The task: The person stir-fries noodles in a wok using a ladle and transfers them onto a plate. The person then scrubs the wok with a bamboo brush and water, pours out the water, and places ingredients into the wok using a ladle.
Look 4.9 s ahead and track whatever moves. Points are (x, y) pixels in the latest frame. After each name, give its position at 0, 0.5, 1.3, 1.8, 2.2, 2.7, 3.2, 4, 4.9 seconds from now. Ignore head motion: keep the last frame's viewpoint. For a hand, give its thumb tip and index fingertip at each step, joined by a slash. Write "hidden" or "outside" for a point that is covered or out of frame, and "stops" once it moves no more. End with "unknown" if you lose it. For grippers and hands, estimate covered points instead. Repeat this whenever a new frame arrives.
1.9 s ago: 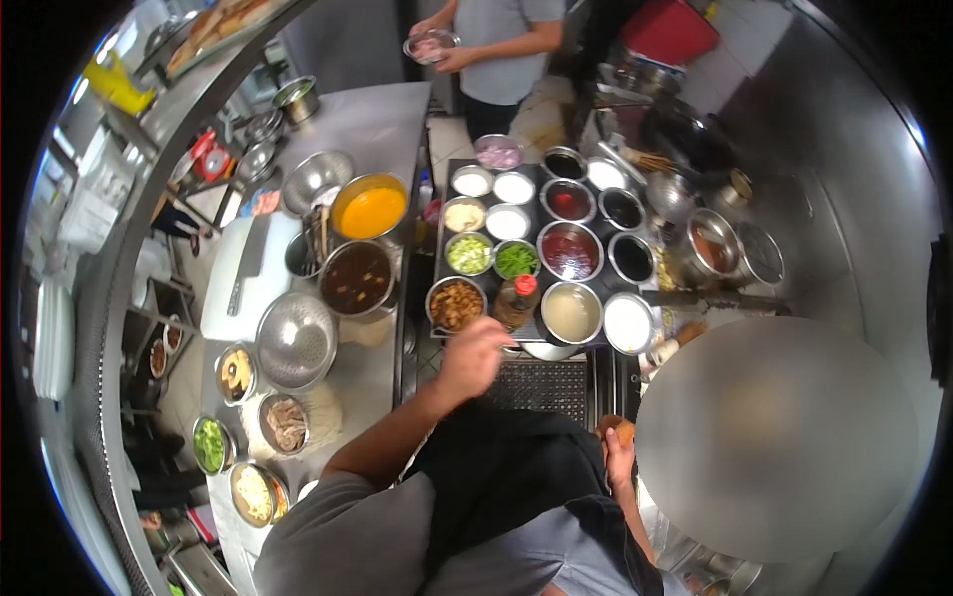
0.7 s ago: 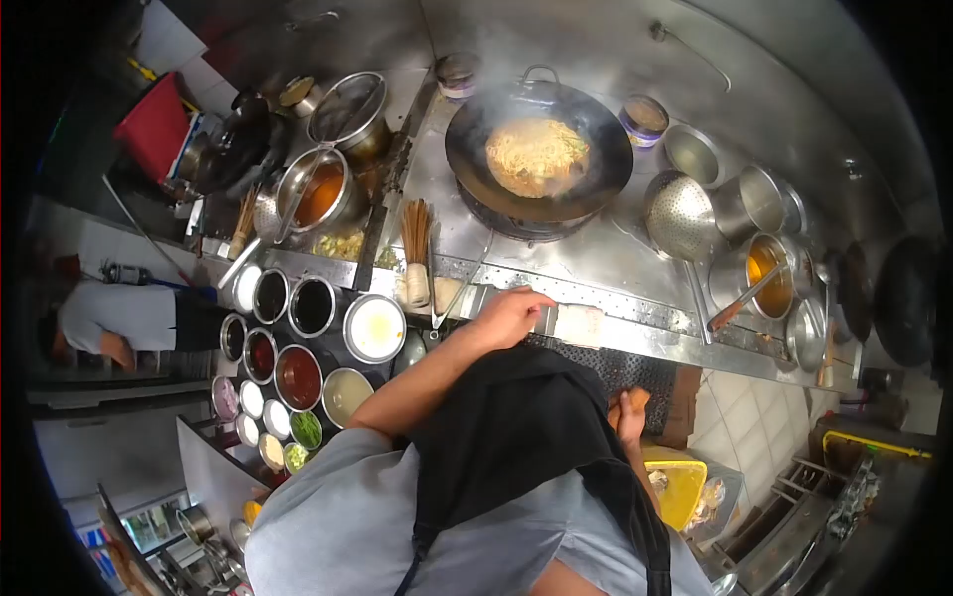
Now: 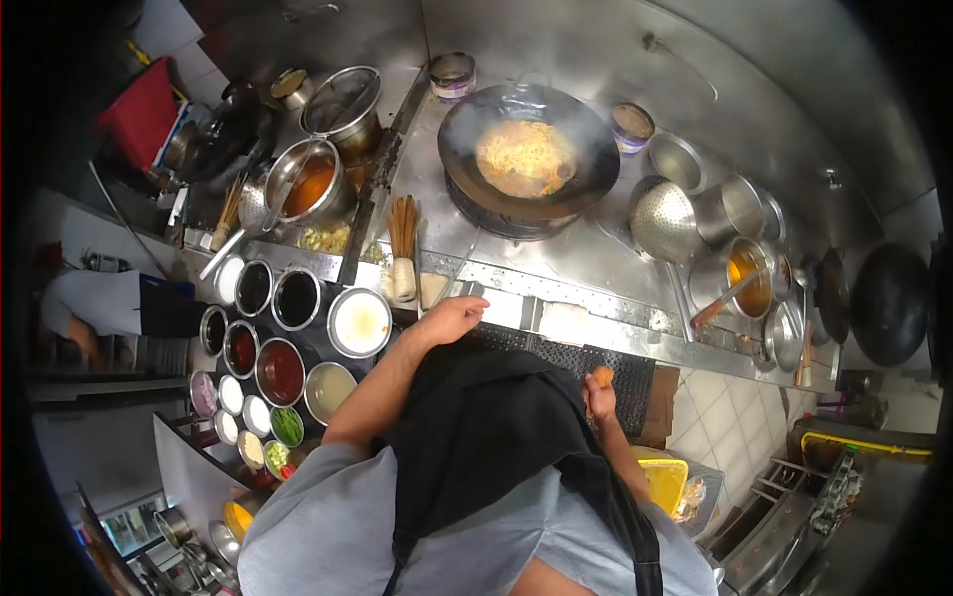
long steel ladle with wooden grip: (736, 289) (736, 289) (736, 289) (736, 289) (736, 289) (736, 289) (736, 289) (699, 267) (480, 172)
orange cloth: (600, 381) (614, 459) (617, 434) (619, 462) (619, 444) (618, 458) (615, 463) (607, 489) (530, 230)
left hand: (478, 320)/(483, 307) (437, 430)/(438, 431) (472, 406)/(473, 401) (448, 430)/(447, 433) (466, 415)/(468, 411) (456, 432)/(458, 439) (644, 335)/(639, 324) (658, 336)/(668, 312) (430, 199)/(450, 175)
right hand: (589, 374)/(586, 379) (607, 459)/(609, 464) (613, 425)/(611, 426) (608, 461)/(608, 465) (616, 438)/(612, 441) (607, 459)/(609, 459) (621, 450)/(619, 450) (621, 481)/(612, 477) (531, 209)/(521, 216)

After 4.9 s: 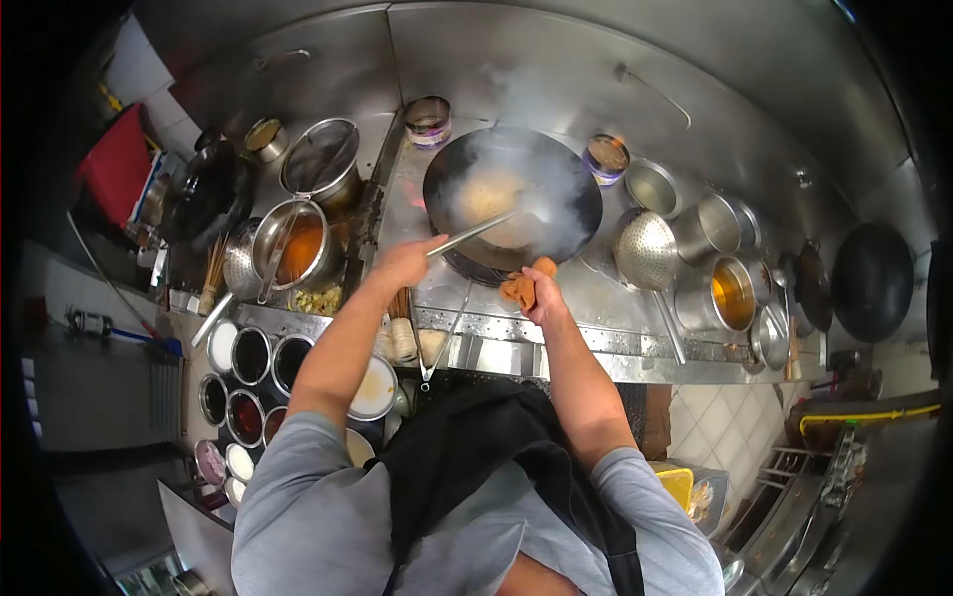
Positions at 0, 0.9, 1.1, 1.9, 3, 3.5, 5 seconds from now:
black wok with loop handles: (512, 200) (519, 236) (517, 215) (516, 204) (518, 217) stops
long steel ladle with wooden grip: (474, 231) (465, 285) (469, 287) (449, 224) (453, 294) (458, 285) (456, 286)
orange cloth: (526, 283) (530, 346) (526, 303) (528, 284) (531, 302) (533, 307) (526, 293)
left hand: (427, 264)/(444, 236) (423, 350)/(427, 312) (423, 342)/(432, 308) (448, 275)/(432, 252) (401, 362)/(408, 324) (413, 353)/(417, 315) (408, 344)/(411, 311)
right hand: (525, 263)/(515, 271) (532, 334)/(516, 331) (529, 288)/(512, 288) (530, 272)/(518, 271) (534, 285)/(523, 286) (538, 290)/(523, 290) (528, 278)/(520, 277)

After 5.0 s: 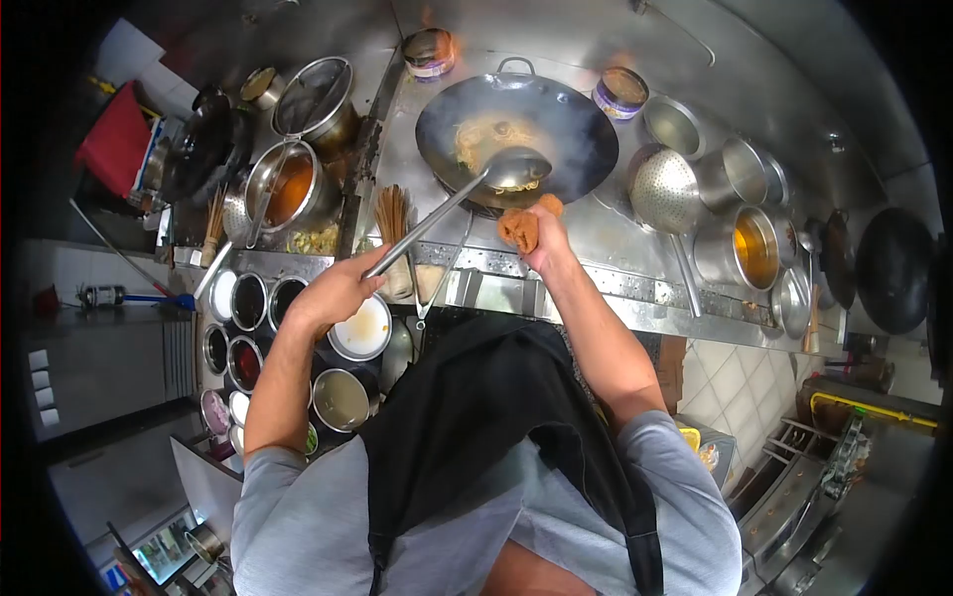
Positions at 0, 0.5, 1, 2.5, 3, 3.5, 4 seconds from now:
long steel ladle with wooden grip: (438, 216) (439, 228) (446, 216) (436, 213) (445, 216) (465, 222) (462, 203)
orange cloth: (524, 225) (531, 251) (533, 263) (533, 240) (535, 254) (530, 218) (581, 305)
left hand: (385, 279)/(390, 245) (378, 304)/(385, 263) (396, 291)/(400, 252) (370, 298)/(377, 256) (396, 298)/(398, 261) (417, 287)/(420, 253) (443, 281)/(434, 254)
right hand: (526, 209)/(518, 207) (534, 235)/(516, 236) (536, 249)/(520, 245) (539, 223)/(525, 222) (539, 239)/(526, 238) (531, 202)/(522, 202) (586, 298)/(579, 302)

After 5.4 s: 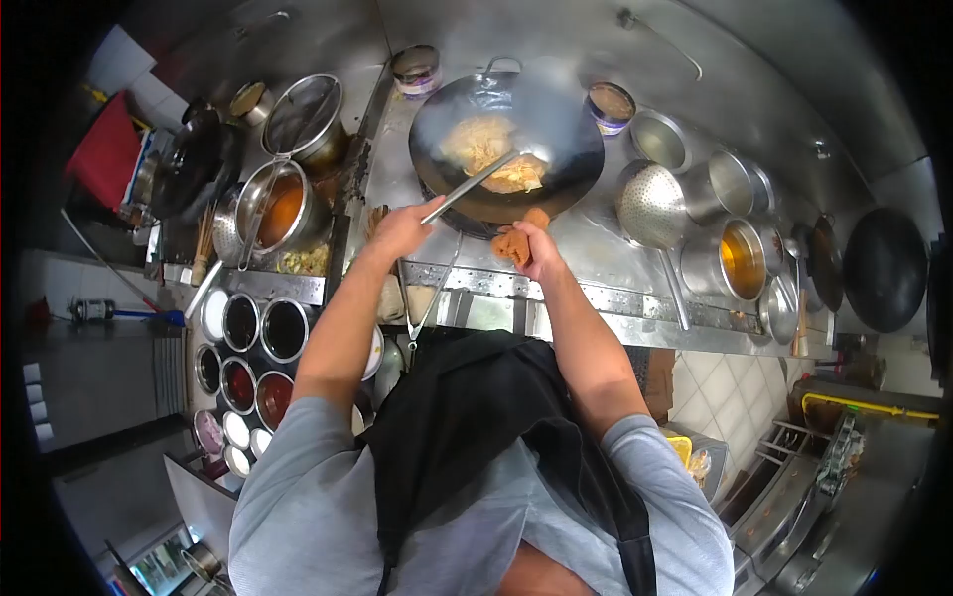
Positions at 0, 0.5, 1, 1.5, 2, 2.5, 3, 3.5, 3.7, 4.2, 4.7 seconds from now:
long steel ladle with wooden grip: (469, 183) (434, 243) (432, 258) (443, 247) (434, 212) (439, 209) (439, 208) (441, 209) (444, 207) (435, 220) (433, 225)
orange cloth: (517, 241) (508, 246) (513, 254) (515, 265) (521, 243) (554, 318) stops
left hand: (428, 229)/(438, 198) (384, 312)/(388, 274) (383, 332)/(387, 291) (399, 317)/(404, 279) (415, 279)/(406, 246) (431, 290)/(418, 267) (431, 296)/(415, 270) (430, 301)/(416, 272) (425, 292)/(414, 263) (399, 292)/(397, 261) (407, 299)/(403, 268)
right hand: (513, 225)/(502, 231) (512, 233)/(501, 230) (518, 237)/(506, 236) (522, 247)/(505, 245) (524, 227)/(517, 229) (561, 317)/(577, 308) (552, 323)/(541, 323) (555, 318)/(543, 316) (565, 330)/(556, 328) (587, 379)/(595, 380) (561, 364)/(570, 355)

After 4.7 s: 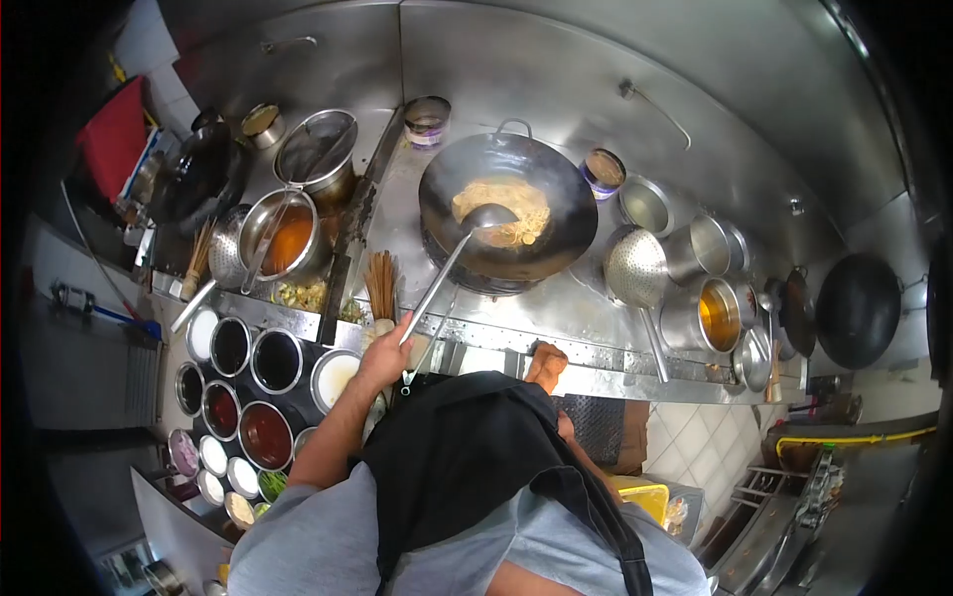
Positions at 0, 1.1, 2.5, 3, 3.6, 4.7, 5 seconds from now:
long steel ladle with wooden grip: (441, 276) (450, 243) (454, 280) (452, 299) (464, 289) (458, 252) (449, 290)
orange cloth: (545, 367) (539, 367) (509, 313) (511, 319) (515, 301) (513, 294) (518, 302)
left hand: (410, 344)/(408, 314) (405, 284)/(414, 255) (406, 335)/(411, 304) (395, 364)/(400, 330) (410, 353)/(415, 322) (402, 288)/(420, 261) (388, 344)/(395, 311)
right hand: (545, 415)/(552, 407) (535, 362)/(544, 350) (513, 302)/(499, 297) (512, 308)/(504, 301) (516, 289)/(506, 287) (515, 280)/(501, 280) (523, 286)/(510, 285)

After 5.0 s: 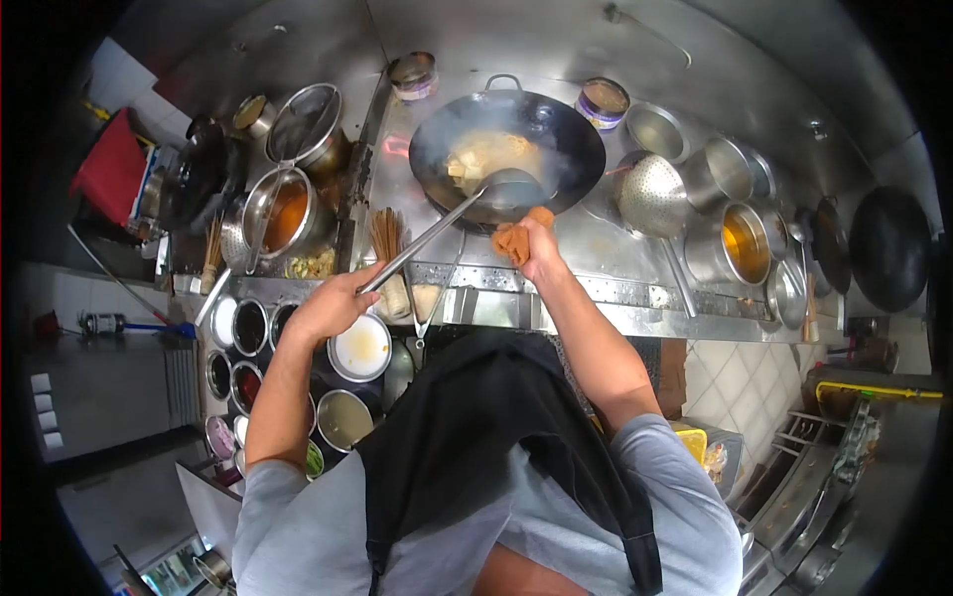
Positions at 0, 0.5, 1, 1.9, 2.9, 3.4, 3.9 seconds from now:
black wok with loop handles: (506, 156) (508, 173) (511, 173) (508, 143) (514, 177) (511, 170) (511, 163)
long steel ladle with wooden grip: (433, 232) (435, 246) (450, 237) (459, 222) (461, 216) (450, 239) (451, 240)
orange cloth: (518, 238) (520, 276) (526, 278) (516, 232) (521, 292) (521, 275) (522, 265)
left hand: (377, 296)/(382, 262) (388, 323)/(389, 283) (408, 312)/(409, 275) (418, 281)/(419, 250) (427, 284)/(429, 247) (414, 310)/(415, 274) (409, 312)/(412, 274)
right hand: (521, 221)/(507, 221) (522, 263)/(508, 261) (528, 263)/(515, 262) (515, 219)/(504, 219) (522, 281)/(510, 274) (522, 263)/(508, 261) (524, 247)/(510, 248)

